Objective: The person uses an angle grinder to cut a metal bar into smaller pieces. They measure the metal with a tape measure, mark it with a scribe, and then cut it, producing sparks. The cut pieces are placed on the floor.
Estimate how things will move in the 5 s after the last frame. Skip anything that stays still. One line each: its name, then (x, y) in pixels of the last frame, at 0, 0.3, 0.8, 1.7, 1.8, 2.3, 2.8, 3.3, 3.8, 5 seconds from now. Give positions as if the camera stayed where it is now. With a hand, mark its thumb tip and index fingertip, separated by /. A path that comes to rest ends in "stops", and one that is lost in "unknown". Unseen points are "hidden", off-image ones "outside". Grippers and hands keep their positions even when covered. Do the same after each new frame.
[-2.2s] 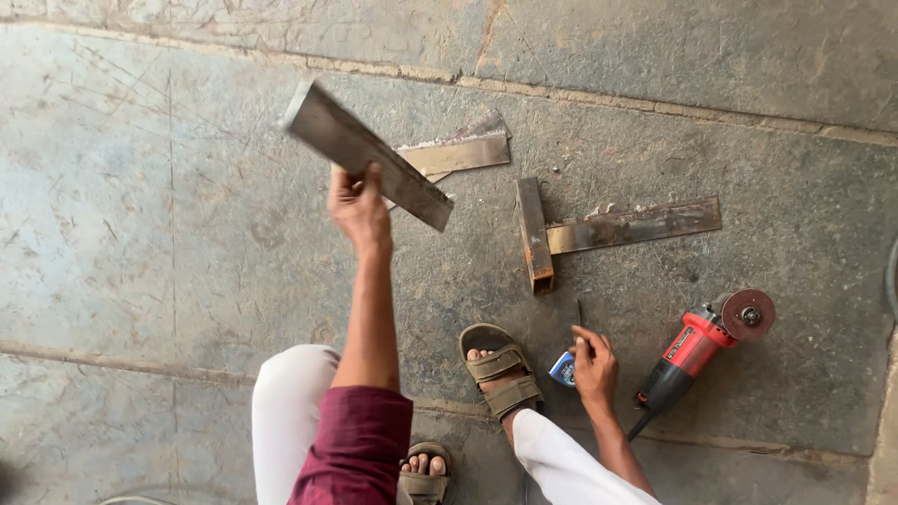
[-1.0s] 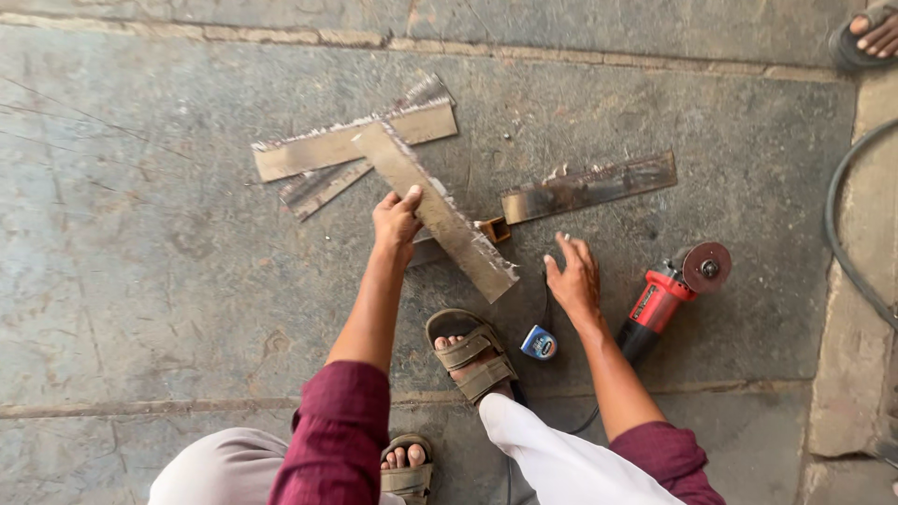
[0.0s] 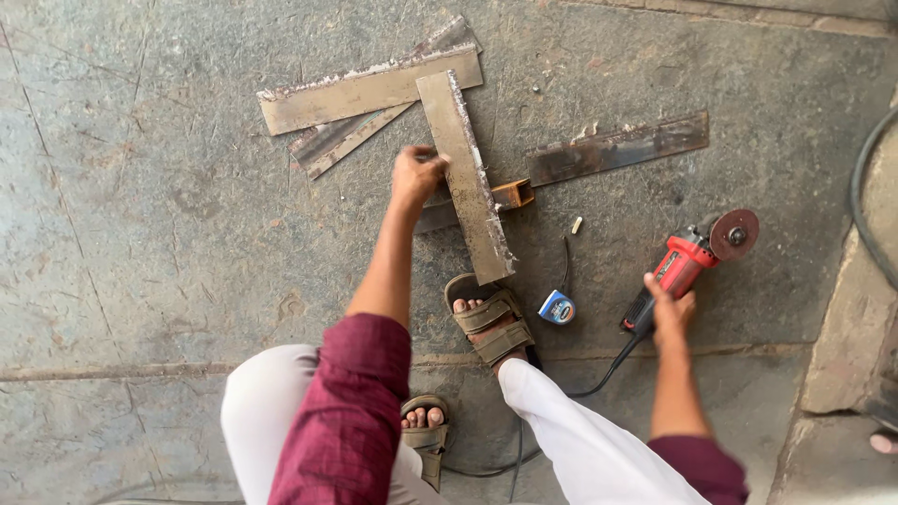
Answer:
red and black angle grinder: (682, 268) (684, 267) (704, 280) (633, 342) (626, 344) (594, 337) (589, 338) (589, 335) (577, 333) (576, 321)
left hand: (441, 154)/(429, 149) (582, 264)/(557, 227) (642, 372)/(642, 293) (474, 164)/(473, 156) (467, 166)/(466, 155) (469, 163)/(458, 151) (471, 159)/(459, 146) (470, 154)/(457, 155) (473, 153)/(461, 145) (474, 149)/(461, 144)
right hand: (640, 265)/(676, 269) (652, 267)/(662, 261) (703, 276)/(678, 251) (625, 352)/(631, 329) (618, 352)/(625, 331) (588, 352)/(613, 322) (582, 352)/(605, 323) (583, 353)/(605, 327) (574, 354)/(598, 326) (571, 344)/(614, 306)

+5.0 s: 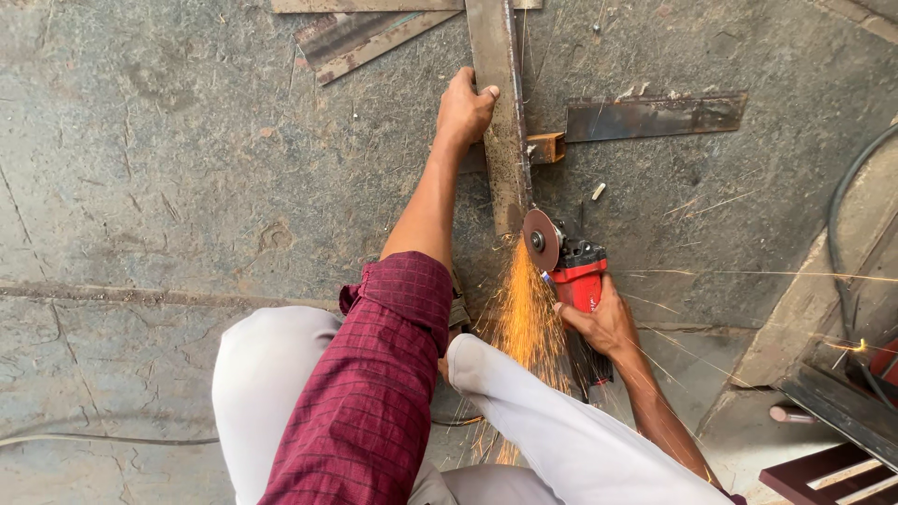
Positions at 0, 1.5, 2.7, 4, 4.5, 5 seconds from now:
red and black angle grinder: (577, 286) (579, 279) (577, 279) (580, 272) (580, 268) (583, 264)
right hand: (557, 307)/(601, 275) (557, 300)/(585, 272) (558, 298)/(585, 269) (560, 290)/(586, 257) stops

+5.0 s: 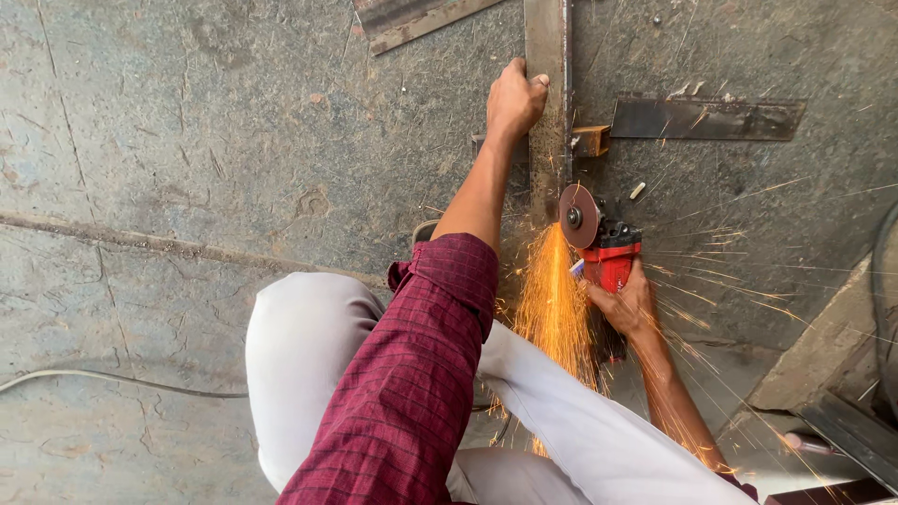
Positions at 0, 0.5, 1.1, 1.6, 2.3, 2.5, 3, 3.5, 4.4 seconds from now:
red and black angle grinder: (609, 267) (609, 268) (611, 256) (612, 257) (616, 257) stops
right hand: (583, 285)/(616, 258) (587, 287)/(629, 259) (588, 275)/(619, 246) (588, 275)/(630, 246) (592, 276)/(627, 247) stops

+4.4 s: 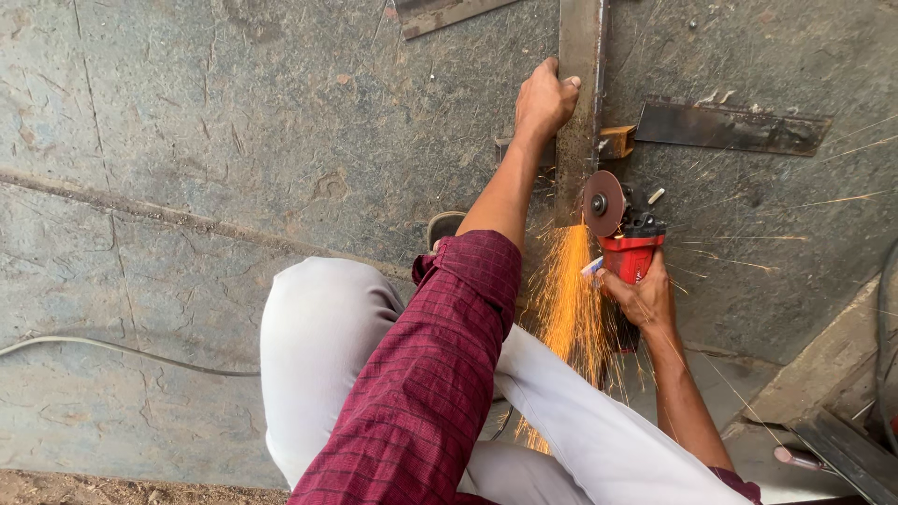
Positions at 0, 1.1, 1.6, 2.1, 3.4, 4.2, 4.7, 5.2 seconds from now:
red and black angle grinder: (629, 257) (622, 251) (622, 245) (623, 244) (626, 238) stops
right hand: (603, 275)/(637, 250) (599, 269)/(628, 244) (602, 265)/(630, 235) (600, 265)/(633, 239) (601, 257)/(641, 228) (602, 256)/(648, 224) (600, 256)/(660, 226) (602, 255)/(647, 226)

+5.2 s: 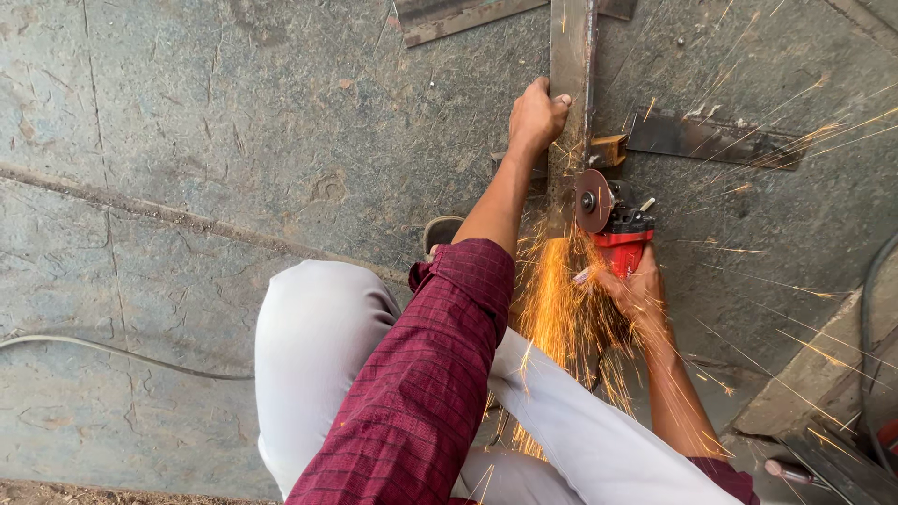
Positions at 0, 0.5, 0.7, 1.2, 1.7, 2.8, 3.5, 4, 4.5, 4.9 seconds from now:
steel angle bar with rough edge: (570, 109) (570, 108) (570, 109) (571, 110) (572, 109) (574, 110) (533, 170) (536, 193) (515, 169) (554, 175)
short rusty square steel tube: (560, 160) (560, 160) (560, 160) (560, 160) (560, 160) (560, 160) (560, 160) (560, 160) (556, 154) (571, 145)
red and black angle grinder: (620, 252) (621, 245) (621, 246) (621, 246) (622, 242) (620, 248) (656, 295) (653, 299) (655, 301) (660, 310)
left hand: (570, 90)/(555, 84) (569, 93)/(552, 86) (569, 93)/(553, 84) (570, 94)/(552, 86) (570, 96)/(553, 85) (572, 96)/(556, 87) (532, 173)/(530, 182) (510, 188)/(541, 140) (501, 173)/(515, 143) (538, 213)/(525, 169)
right hand: (595, 269)/(640, 241) (594, 263)/(651, 235) (594, 263)/(649, 233) (596, 263)/(633, 235) (592, 260)/(647, 231) (594, 266)/(630, 241) (637, 299)/(656, 281) (636, 300)/(653, 282) (638, 305)/(654, 291) (642, 310)/(660, 295)

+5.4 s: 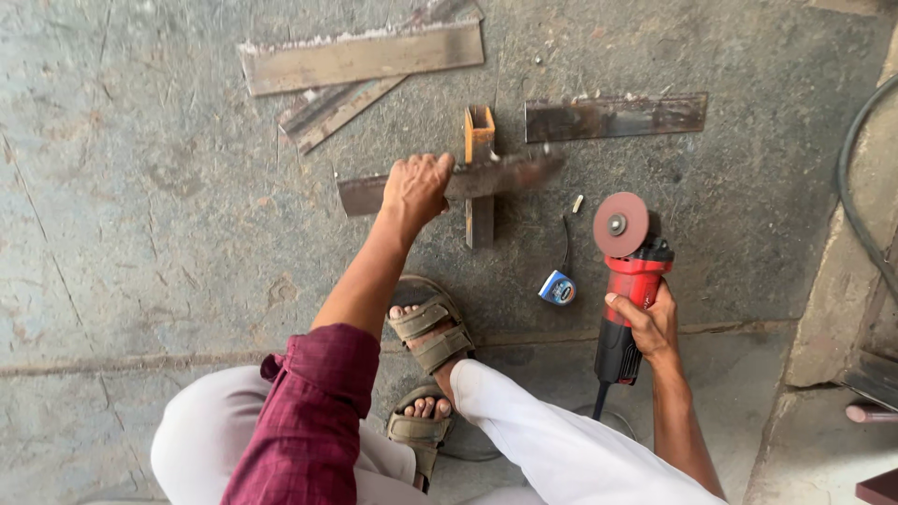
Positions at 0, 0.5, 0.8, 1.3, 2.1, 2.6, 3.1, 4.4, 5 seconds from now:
steel angle bar with rough edge: (450, 182) (459, 218) (464, 184) (458, 196) (461, 195) (463, 196) (463, 195) (470, 189) (468, 187)
red and black angle grinder: (631, 286) (614, 269) (622, 275) (610, 284) (566, 261) (568, 261) (568, 260) (567, 252) (570, 261)
left hand: (443, 206)/(441, 171) (458, 244)/(453, 205) (446, 186)/(459, 168) (437, 206)/(459, 164) (441, 196)/(469, 161) (442, 198)/(469, 162) (443, 197)/(470, 160) (449, 189)/(477, 156) (453, 189)/(477, 154)
right hand: (613, 296)/(629, 274) (596, 280)/(615, 254) (604, 287)/(622, 261) (591, 297)/(610, 271) (548, 275)/(571, 254) (550, 277)/(574, 256) (550, 278)/(574, 256) (547, 267)/(571, 238) (550, 277)/(575, 252)

